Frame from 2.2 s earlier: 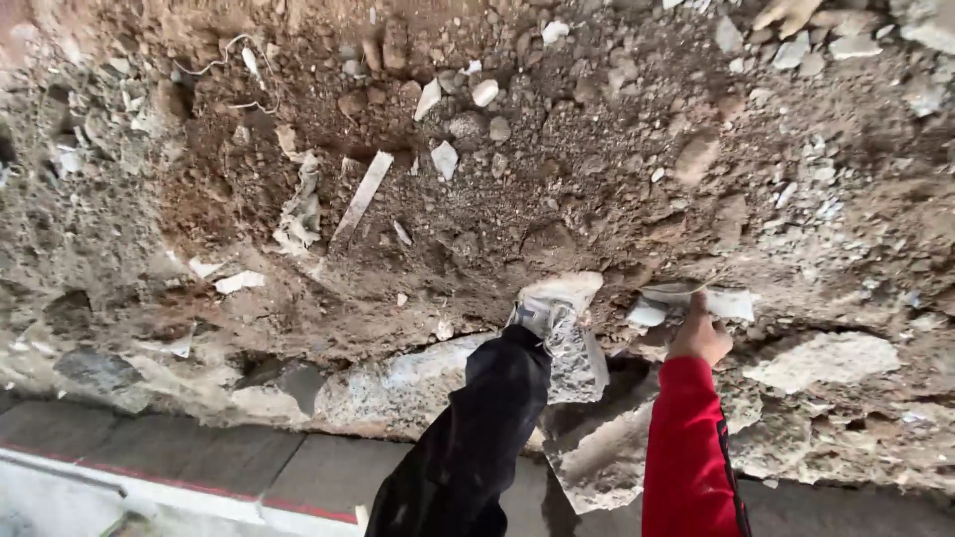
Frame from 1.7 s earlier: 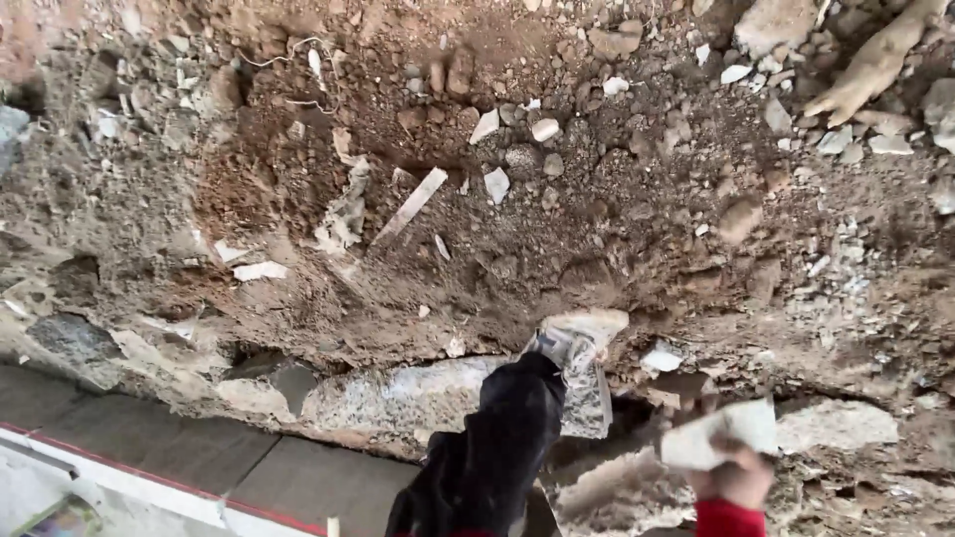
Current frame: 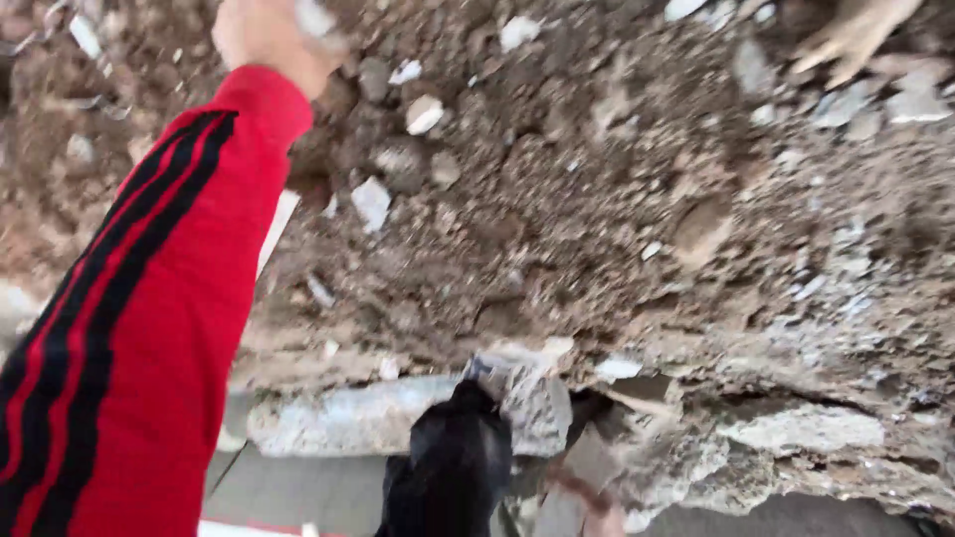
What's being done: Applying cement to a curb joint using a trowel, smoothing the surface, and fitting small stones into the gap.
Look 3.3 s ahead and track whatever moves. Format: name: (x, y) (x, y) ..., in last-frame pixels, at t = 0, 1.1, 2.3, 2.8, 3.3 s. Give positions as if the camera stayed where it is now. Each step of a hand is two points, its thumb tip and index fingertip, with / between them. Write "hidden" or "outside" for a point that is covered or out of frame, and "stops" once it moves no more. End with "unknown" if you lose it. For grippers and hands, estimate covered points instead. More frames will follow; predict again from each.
bunch of white and tan tile shards: (575, 485) hidden outside outside outside
left hand: (346, 44)/(295, 23) (13, 427)/(13, 408) outside (122, 354)/(128, 332) (136, 356)/(111, 327)

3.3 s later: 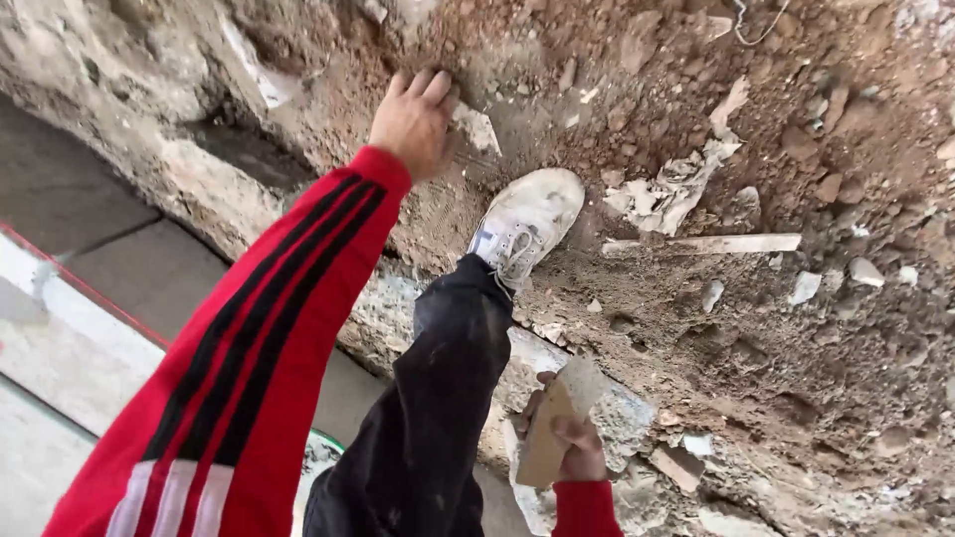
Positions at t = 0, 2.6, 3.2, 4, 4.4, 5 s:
bunch of white and tan tile shards: (560, 421) hidden outside outside outside outside
left hand: (460, 147)/(459, 94) outside outside outside outside outside

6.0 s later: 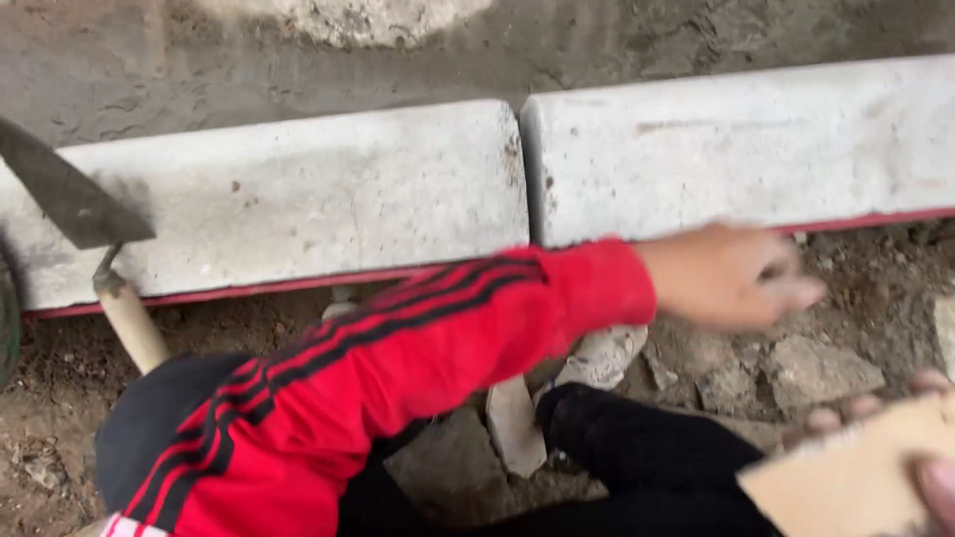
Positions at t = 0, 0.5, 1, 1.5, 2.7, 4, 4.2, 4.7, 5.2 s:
bunch of white and tan tile shards: (854, 477) (788, 250) (769, 235) (705, 238) (649, 216) (700, 241) (698, 235) (683, 241) (629, 251)
small thin tile shard: hidden (622, 204) (553, 169) hidden hidden hidden hidden hidden hidden
long narrow tile strip: hidden hidden hidden hidden hidden (613, 192) (562, 143) (560, 186) (560, 186)
left hand: (806, 331)/(754, 334) (620, 279)/(633, 184) (544, 134)/(553, 134) (776, 262)/(764, 202) (581, 243)/(546, 229) (601, 137)/(571, 104) (576, 172)/(583, 108) (557, 149)/(546, 46) (675, 280)/(655, 256)
right hand: (944, 466)/(933, 389) (778, 294)/(803, 261) (806, 321)/(810, 278) (793, 337)/(734, 313) (621, 313)/(669, 279) (689, 238)/(692, 266) (679, 241)/(688, 261) (667, 262)/(680, 282) (679, 200)/(618, 232)

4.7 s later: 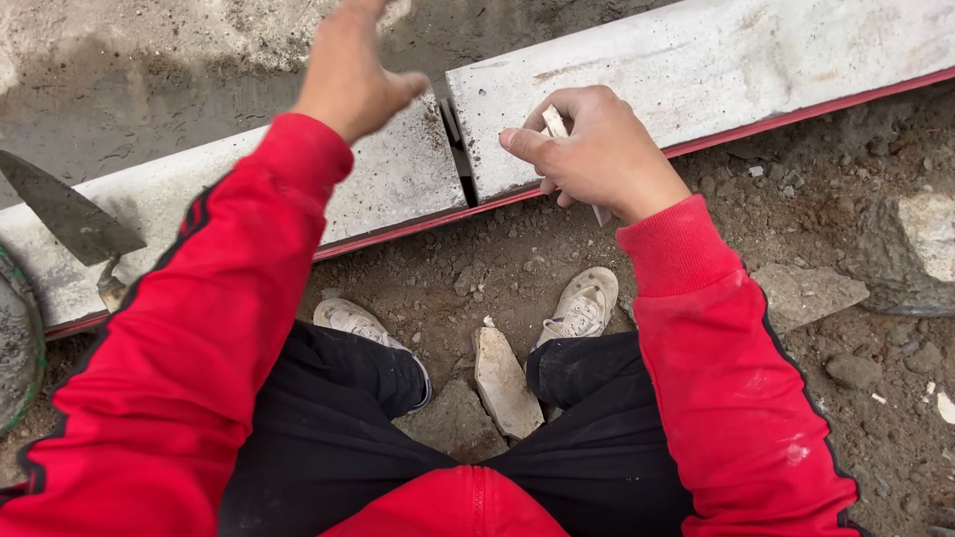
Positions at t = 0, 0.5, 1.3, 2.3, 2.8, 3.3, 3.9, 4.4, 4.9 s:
bunch of white and tan tile shards: (569, 149) (524, 168) (546, 200) (476, 229) (476, 212) stops
angular white tile piece: hidden hidden hidden (781, 467) (781, 467) (781, 467) (781, 467) (769, 445) (808, 292)
left hand: (433, 84)/outside (512, 148)/(493, 132) (461, 135)/(454, 115) (397, 178)/(399, 145) (401, 177)/(405, 149) (424, 208)/(397, 220) (403, 317)/(419, 301) (453, 276)/(432, 273) (468, 278)/(452, 240)
right hand: (503, 134)/(524, 153) (478, 68)/(466, 123) (505, 133)/(491, 130) (474, 232)/(483, 245) (504, 243)/(504, 227) (822, 507)/(748, 495) (773, 462)/(780, 466) (765, 442)/(775, 448) (799, 302)/(834, 287)

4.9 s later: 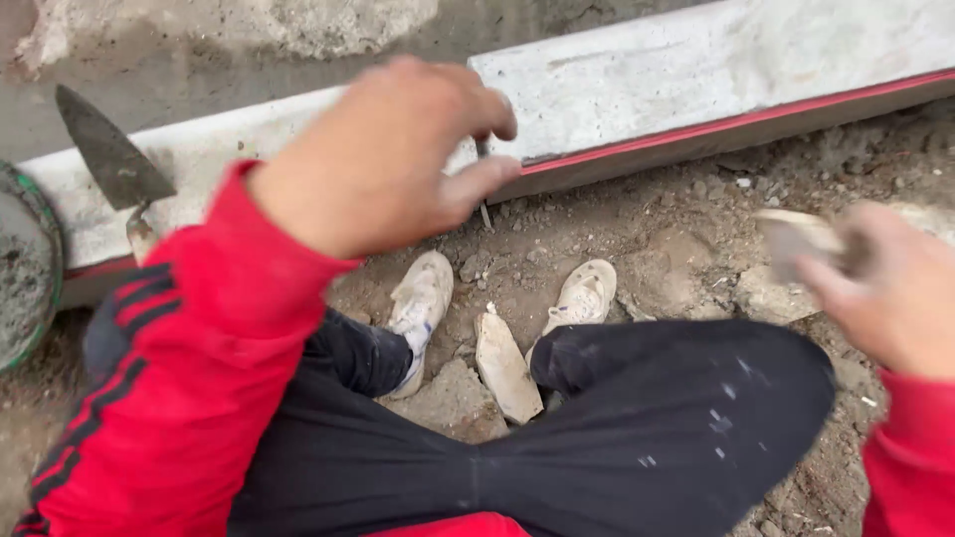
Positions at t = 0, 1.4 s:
angular white tile piece: (798, 239) (487, 211)
left hand: (507, 173)/(492, 147) (456, 140)/(426, 134)
right hand: (790, 265)/(821, 251) (483, 224)/(492, 221)

